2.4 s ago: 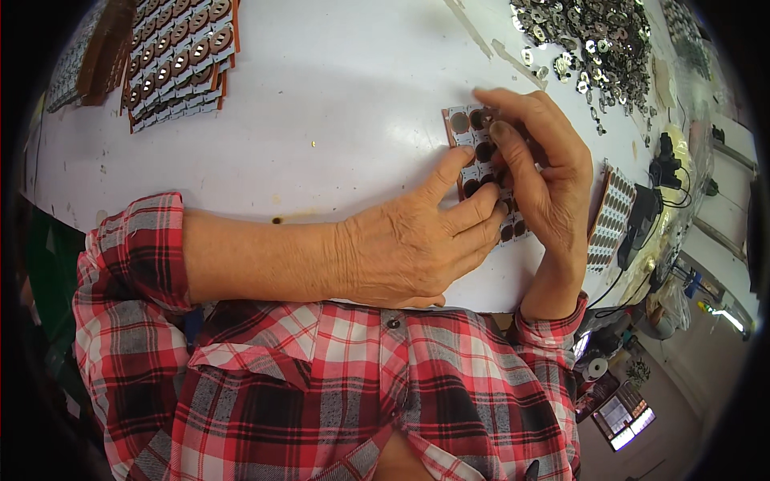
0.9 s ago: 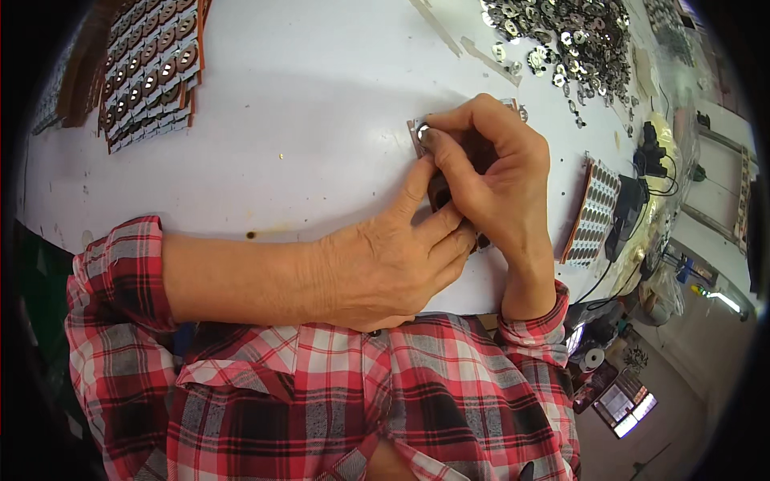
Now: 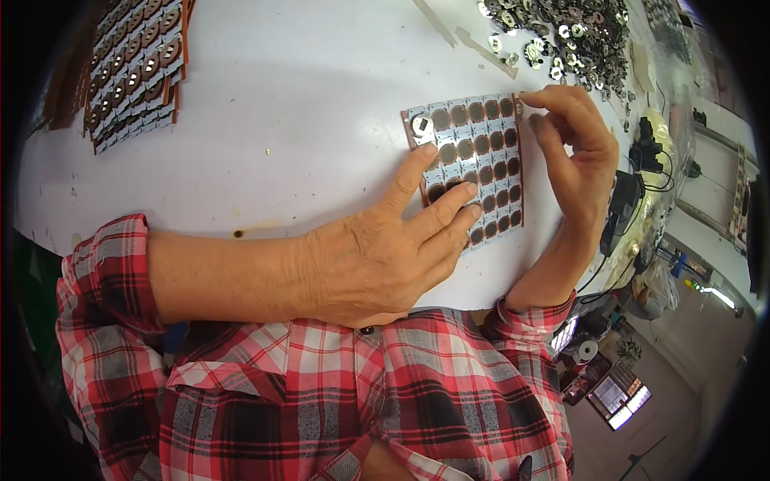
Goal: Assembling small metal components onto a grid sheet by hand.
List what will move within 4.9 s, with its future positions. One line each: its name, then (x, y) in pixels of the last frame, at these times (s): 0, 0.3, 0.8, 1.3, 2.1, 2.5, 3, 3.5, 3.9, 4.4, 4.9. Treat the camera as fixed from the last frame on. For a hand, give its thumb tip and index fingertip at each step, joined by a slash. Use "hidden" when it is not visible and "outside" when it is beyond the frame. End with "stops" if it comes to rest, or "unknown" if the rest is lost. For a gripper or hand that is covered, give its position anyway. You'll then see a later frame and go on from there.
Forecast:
small round metal clip: (520, 106) (534, 103) (456, 123) (455, 124) (445, 125) (439, 137) (434, 129) stops
small round metal clip: hidden hidden hidden hidden hidden hidden (509, 57) (514, 61) (509, 93) (473, 121) (477, 125)
right hand: (530, 119)/(523, 94) (540, 110)/(532, 92) (466, 125)/(457, 105) (467, 122)/(461, 108) (453, 130)/(454, 91) (458, 137)/(453, 109) (454, 132)/(451, 104) (517, 73)/(520, 54) (515, 97)/(513, 81) (479, 136)/(474, 107) (488, 131)/(486, 123)

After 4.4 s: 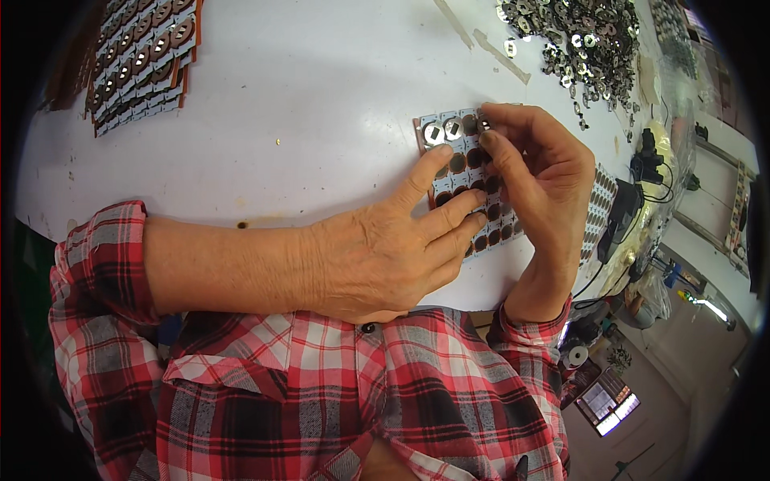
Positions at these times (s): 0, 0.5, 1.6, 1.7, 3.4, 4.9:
small round metal clip: (484, 124) (488, 128) (499, 129) (495, 125) (467, 126) (467, 124)
small round metal clip: hidden hidden hidden hidden (509, 49) (503, 118)
left hand: (404, 305)/(444, 248) (405, 306)/(448, 249) (402, 306)/(447, 245) (402, 306)/(447, 245) (403, 305)/(453, 248) (413, 285)/(441, 246)
right hand: (488, 139)/(484, 110) (497, 134)/(495, 126) (505, 122)/(503, 113) (506, 125)/(502, 118) (472, 136)/(472, 117) (511, 113)/(510, 97)

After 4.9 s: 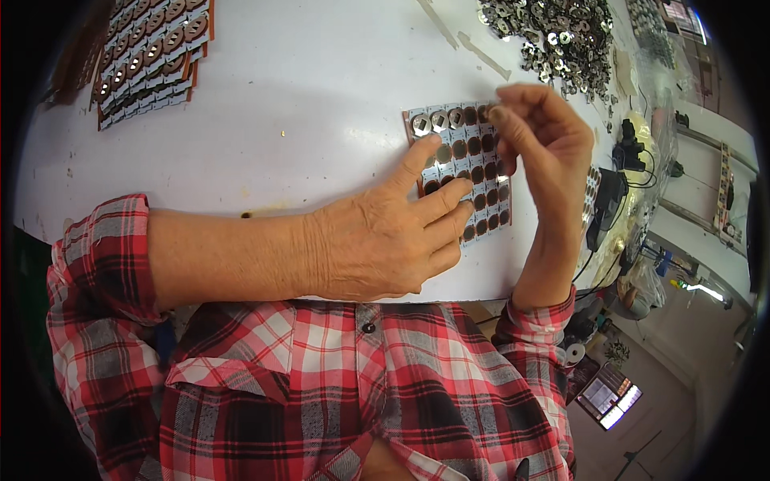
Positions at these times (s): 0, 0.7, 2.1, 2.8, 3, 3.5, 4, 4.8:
blue grid sheet with round pads: (463, 166) (461, 167) (461, 169) (462, 166) (461, 167) (461, 170) (459, 168) (452, 183)
small round metal clip: (488, 112) (471, 116) (470, 123) (470, 116) (468, 118) (468, 119) (468, 116) (466, 129)
left hand: (410, 279)/(435, 238) (410, 275)/(436, 236) (424, 262)/(432, 239) (424, 260)/(433, 238) (424, 261)/(432, 238) (427, 263)/(434, 240) (424, 261)/(431, 240) (416, 263)/(422, 244)
right hand: (495, 108)/(494, 93) (472, 126)/(476, 108) (471, 124)/(474, 106) (472, 114)/(477, 104) (473, 121)/(476, 107) (470, 124)/(472, 106) (487, 146)/(475, 115) (490, 125)/(498, 110)

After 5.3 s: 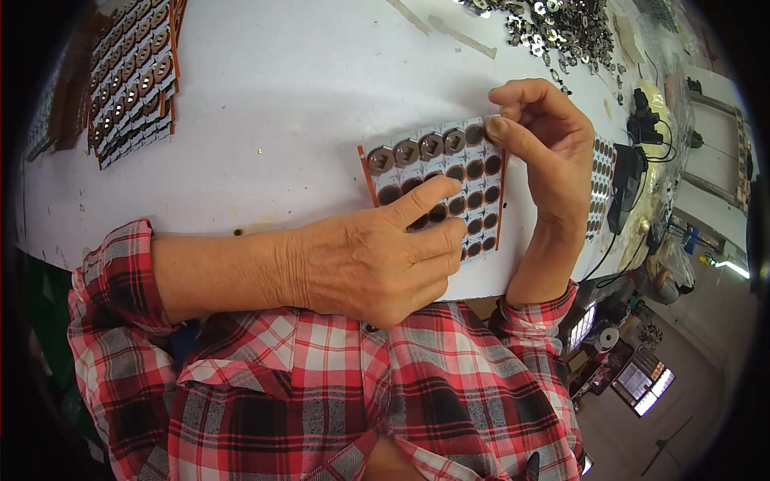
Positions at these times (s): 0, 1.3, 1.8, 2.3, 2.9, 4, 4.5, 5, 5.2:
blue grid sheet with round pads: (443, 192) (429, 178) (427, 176) (426, 174) (428, 176) (434, 179) stops
small round metal clip: hidden (543, 75) (536, 83) (522, 96) (527, 96) (453, 114) stops
left hand: (419, 273)/(421, 262) (404, 279)/(445, 187) (406, 281)/(447, 182) (402, 278)/(442, 185) (407, 278)/(445, 191) (412, 280)/(447, 197) stops
right hand: (484, 123)/(487, 93) (562, 87)/(554, 67) (549, 77)/(549, 70) (533, 103)/(529, 87) (523, 93)/(524, 93) (464, 114)/(457, 111) (463, 119)/(461, 103) (463, 117)/(466, 84) (464, 121)/(464, 89)

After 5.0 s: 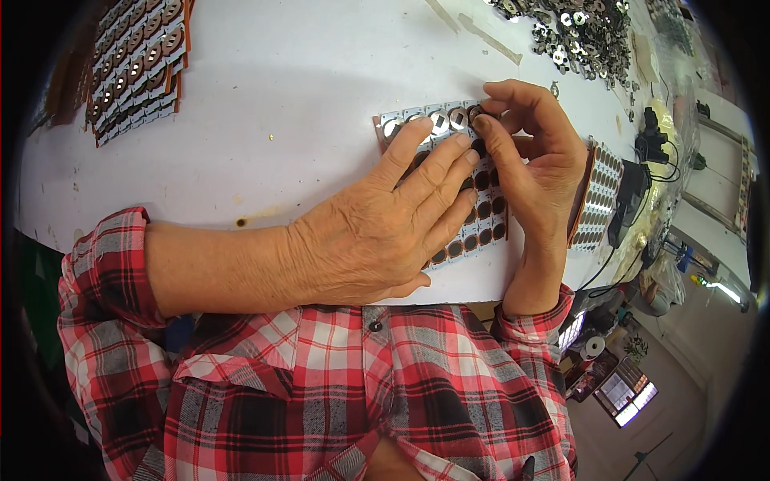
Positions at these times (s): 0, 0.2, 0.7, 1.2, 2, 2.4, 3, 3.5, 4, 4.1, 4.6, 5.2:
blue grid sheet with round pads: (448, 180) (447, 181) (444, 173) (447, 175) (448, 176) (450, 177) (438, 126) (433, 123) (436, 120) (436, 121) (450, 123) (453, 125)
small round metal clip: (476, 115) (477, 118) (460, 62) stops
small round metal clip: (555, 89) (555, 89) (550, 90) (499, 112) (494, 115) (498, 115) (479, 60) stops
small bunch of metal clips: hidden hidden hidden hidden hidden hidden (552, 49) (549, 87) stops
small round metal clip: hidden hidden hidden hidden hidden hidden hidden (536, 118) (529, 127) (542, 120) (518, 120) (411, 114)
left hand: (414, 280)/(458, 200) (416, 280)/(461, 201) (408, 280)/(456, 197) (409, 280)/(458, 198) (412, 280)/(459, 200) (411, 282)/(459, 203) (420, 227)/(451, 142) (418, 222)/(449, 151) (420, 228)/(452, 193) (420, 229)/(452, 193) (426, 236)/(453, 192) (422, 247)/(437, 214)
right hand: (482, 120)/(488, 87) (483, 124)/(486, 91) (555, 98)/(554, 83) (504, 112)/(505, 95) (498, 116)/(497, 104) (498, 120)/(495, 106) (550, 69)/(553, 47) (539, 134)/(538, 123) (535, 129)/(531, 111) (542, 132)/(539, 112) (524, 124)/(516, 106) (427, 114)/(423, 97)

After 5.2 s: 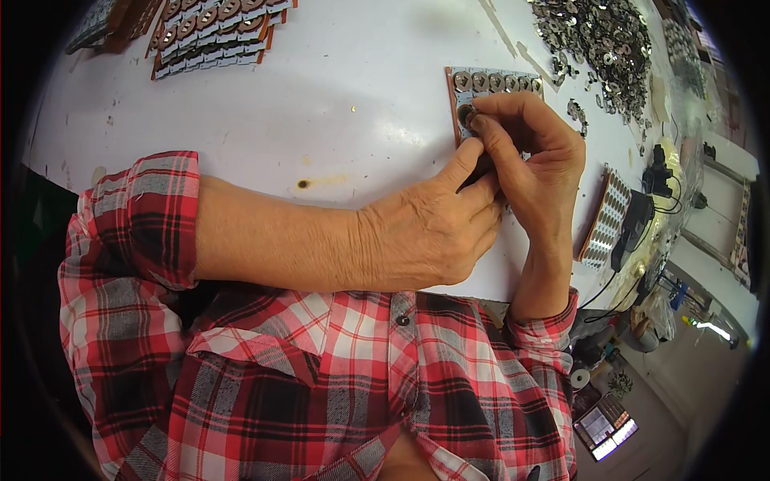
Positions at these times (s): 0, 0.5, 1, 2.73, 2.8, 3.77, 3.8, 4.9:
small round metal clip: hidden hidden hidden (498, 193) (494, 190) (493, 106) (492, 106) (482, 102)
left hand: (454, 242)/(472, 213) (456, 243)/(463, 223) (455, 243)/(477, 214) (461, 231)/(470, 215) (462, 231)/(471, 213) (460, 236)/(485, 204) (461, 236)/(485, 204) (468, 221)/(489, 193)
right hand: (480, 120)/(479, 105) (477, 119)/(475, 108) (490, 120)/(490, 103) (500, 208)/(494, 179) (497, 205)/(493, 176) (497, 104)/(500, 90) (497, 104)/(500, 90) (576, 139)/(577, 130)

